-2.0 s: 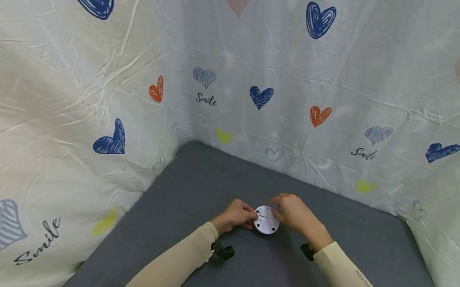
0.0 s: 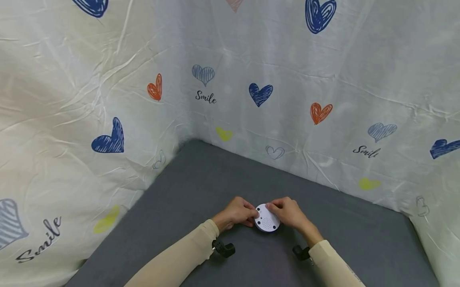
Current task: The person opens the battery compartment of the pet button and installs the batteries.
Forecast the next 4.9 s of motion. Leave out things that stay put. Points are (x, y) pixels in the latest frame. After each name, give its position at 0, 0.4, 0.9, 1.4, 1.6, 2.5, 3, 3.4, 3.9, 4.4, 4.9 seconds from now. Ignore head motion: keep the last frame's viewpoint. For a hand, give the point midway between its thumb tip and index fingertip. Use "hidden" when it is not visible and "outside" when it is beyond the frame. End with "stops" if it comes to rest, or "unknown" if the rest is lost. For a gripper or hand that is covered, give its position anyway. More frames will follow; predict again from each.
round pink and white pet button: (267, 218) (267, 217) (267, 218) (267, 217) (267, 217) (268, 217) (267, 211) (269, 205) (268, 203) (267, 209) (266, 213)
left hand: (245, 214) (245, 213) (245, 213) (245, 213) (245, 213) (245, 209) (245, 203) (246, 197) (243, 199) (242, 204) (242, 207)
right hand: (253, 205) (257, 203) (266, 206) (264, 214) (262, 215) (261, 215) (263, 209) (264, 204) (264, 206) (263, 213) (262, 216)

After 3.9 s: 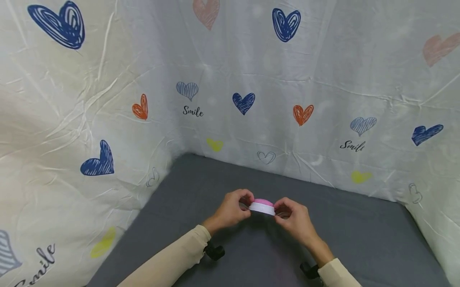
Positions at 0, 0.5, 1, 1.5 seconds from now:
round pink and white pet button: (262, 207) (262, 213) (262, 217) (261, 222)
left hand: (238, 205) (237, 211) (238, 214) (237, 220)
right hand: (259, 210) (259, 217) (258, 221) (258, 225)

